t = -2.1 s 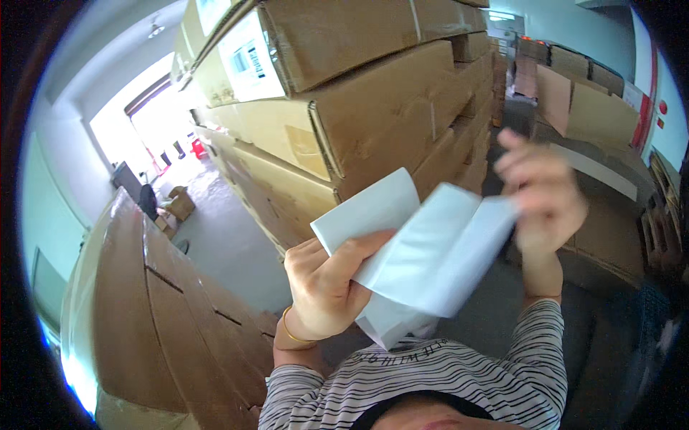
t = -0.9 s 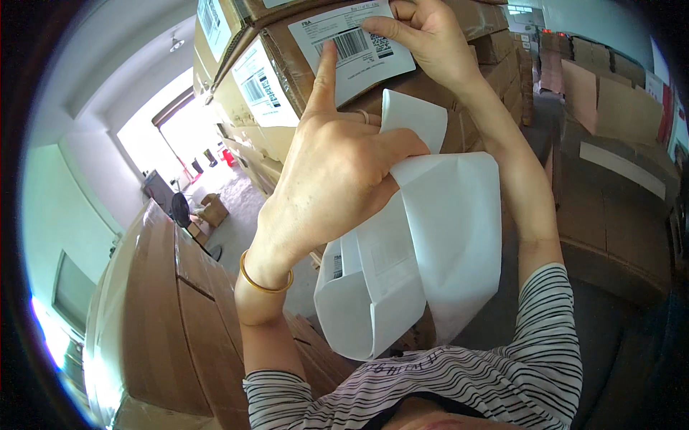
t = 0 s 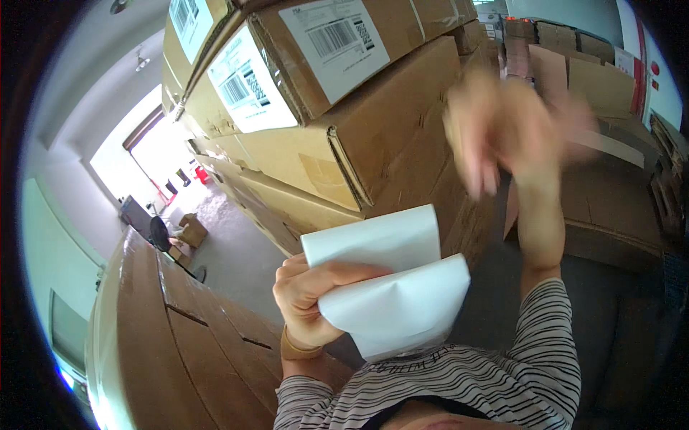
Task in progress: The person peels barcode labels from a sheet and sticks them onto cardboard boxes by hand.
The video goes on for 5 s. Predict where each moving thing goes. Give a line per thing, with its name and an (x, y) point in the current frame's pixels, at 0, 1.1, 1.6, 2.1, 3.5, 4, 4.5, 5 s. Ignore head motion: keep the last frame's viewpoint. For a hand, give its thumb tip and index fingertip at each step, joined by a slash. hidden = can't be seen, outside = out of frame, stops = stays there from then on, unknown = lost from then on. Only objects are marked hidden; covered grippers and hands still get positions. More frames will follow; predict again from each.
white label backing sheet strip: (388, 285) (468, 316) (336, 318) (331, 317) (402, 342) (467, 303) (478, 280) (454, 287)
white barcode label: hidden (490, 341) (607, 371) (296, 185) (325, 168) stops
white barcode label: hidden hidden hidden hidden hidden hidden (488, 265) (474, 280)
left hand: (386, 293)/(380, 277) (467, 336)/(474, 309) (324, 298)/(319, 282) (318, 290)/(322, 298) (379, 334)/(395, 332) (460, 303)/(462, 288) (455, 258)/(461, 249) (429, 282)/(426, 282)
right hand: (538, 127)/(441, 126) (504, 318)/(515, 294) (656, 278)/(661, 223) (348, 169)/(350, 144) (389, 265)/(366, 171) (515, 286)/(533, 267) (506, 256)/(519, 238) (484, 246)/(492, 230)

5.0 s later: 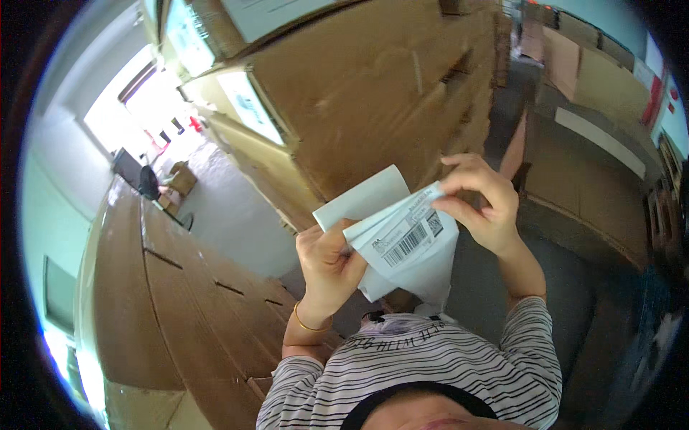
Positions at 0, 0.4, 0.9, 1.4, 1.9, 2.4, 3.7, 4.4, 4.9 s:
white label backing sheet strip: (393, 242) (374, 239) (356, 226) (424, 241) (399, 203) (406, 266) (418, 269) (544, 147) (524, 122)
white barcode label: (407, 236) (381, 240) (464, 216) (345, 73) (327, 72) (318, 72) (318, 72) (318, 72) hidden
left hand: (369, 233)/(366, 233) (340, 238)/(333, 233) (326, 239)/(319, 232) (376, 241)/(384, 232) (364, 193)/(365, 184) (371, 272)/(380, 252) (382, 267)/(379, 260) (487, 131)/(489, 121) (509, 140)/(505, 136)
right hand: (432, 203)/(441, 186) (409, 210)/(409, 182) (481, 161)/(482, 132) (365, 50)/(379, 18) (342, 54)/(361, 21) (370, 84)/(391, 5) (471, 282)/(476, 270) (565, 114)/(564, 111) (530, 88)/(528, 87)

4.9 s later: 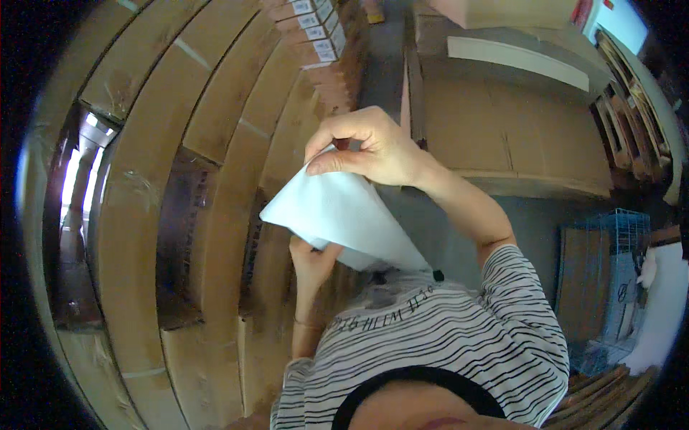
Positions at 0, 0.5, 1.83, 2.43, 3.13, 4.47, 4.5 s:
white label backing sheet strip: (339, 215) (287, 164) (118, 197) (116, 111) outside outside outside
left hand: (335, 233)/(327, 224) (260, 165)/(254, 152) unknown
right hand: (312, 169)/(311, 160) (297, 122)/(272, 92) unknown

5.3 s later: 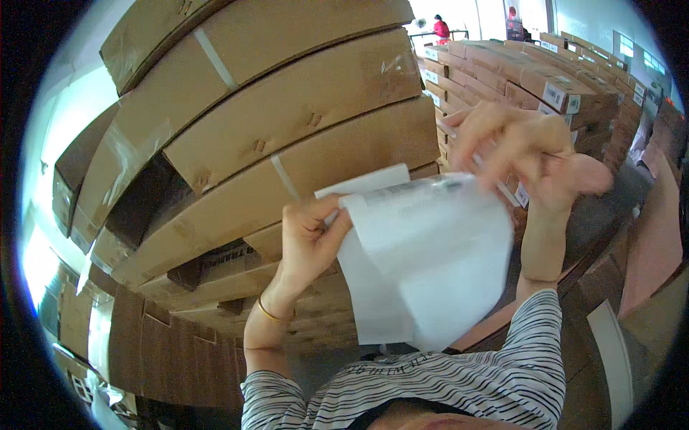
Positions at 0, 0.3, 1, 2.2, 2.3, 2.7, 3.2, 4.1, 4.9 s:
white label backing sheet strip: (415, 258) (374, 278) (291, 303) (251, 277) (252, 274) (250, 275) (253, 273) (260, 279) (288, 263)
white barcode label: (409, 196) (371, 242) (279, 274) outside outside outside outside outside hidden
left hand: (352, 209)/(361, 198) (323, 226)/(335, 212) (262, 268)/(265, 255) (198, 266)/(193, 262) (197, 264)/(192, 260) (192, 264)/(188, 260) (195, 260)/(193, 256) (196, 263)/(193, 259) (249, 251)/(242, 248)
right hand: (515, 206)/(469, 158) (407, 229)/(408, 190) (307, 244)/(304, 231) outside outside outside outside outside outside

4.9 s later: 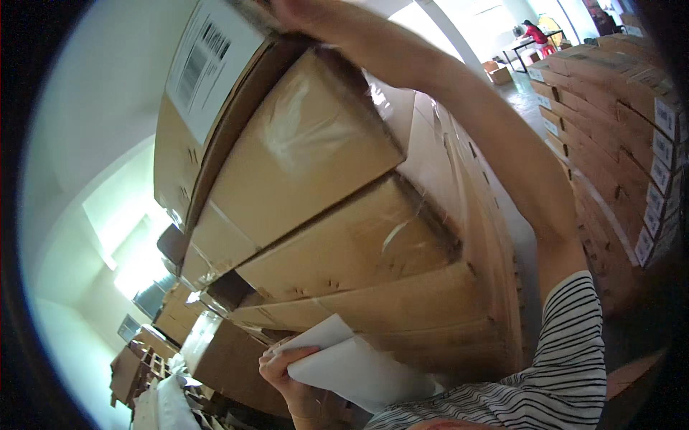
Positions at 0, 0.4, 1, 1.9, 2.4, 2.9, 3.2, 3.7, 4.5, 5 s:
white label backing sheet strip: (350, 368) (341, 375) (384, 408) (385, 418) (440, 382) (405, 408) (414, 400) (416, 397) (429, 385) (379, 406)
white barcode label: hidden hidden (364, 401) outside (567, 113) (391, 237) (392, 232) (389, 235) (373, 241) (374, 241)
left hand: (316, 354)/(312, 349) (331, 355)/(331, 351) (379, 371)/(382, 366) (357, 388)/(355, 383) (451, 310)/(456, 313) (392, 367)/(392, 373) (403, 344)/(405, 353) (403, 339)/(409, 346) (414, 338)/(421, 347) (380, 383)/(382, 377)
right hand: (255, 19)/(243, 25) (348, 377)/(338, 351) (405, 406)/(422, 370) outside/(527, 409) (569, 103)/(559, 54) (416, 212)/(413, 164) (388, 229)/(401, 174) (380, 237)/(393, 186) (448, 222)/(445, 136) (387, 420)/(389, 387)

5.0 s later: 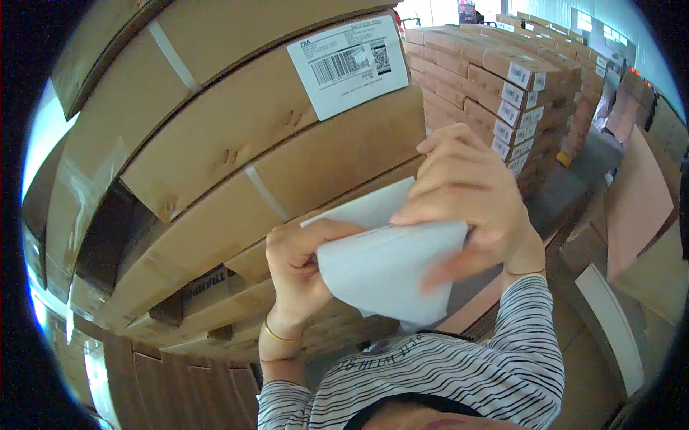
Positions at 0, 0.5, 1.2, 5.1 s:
white label backing sheet strip: (388, 258) (412, 280) (389, 230) hidden
white barcode label: hidden (420, 251) (516, 155) (333, 55)
left hand: (358, 248)/(361, 235) (380, 238)/(383, 224) (351, 248)/(353, 225) unknown
right hand: (420, 249)/(409, 194) (457, 241)/(449, 192) (509, 101)/(490, 83) (363, 65)/(364, 59)

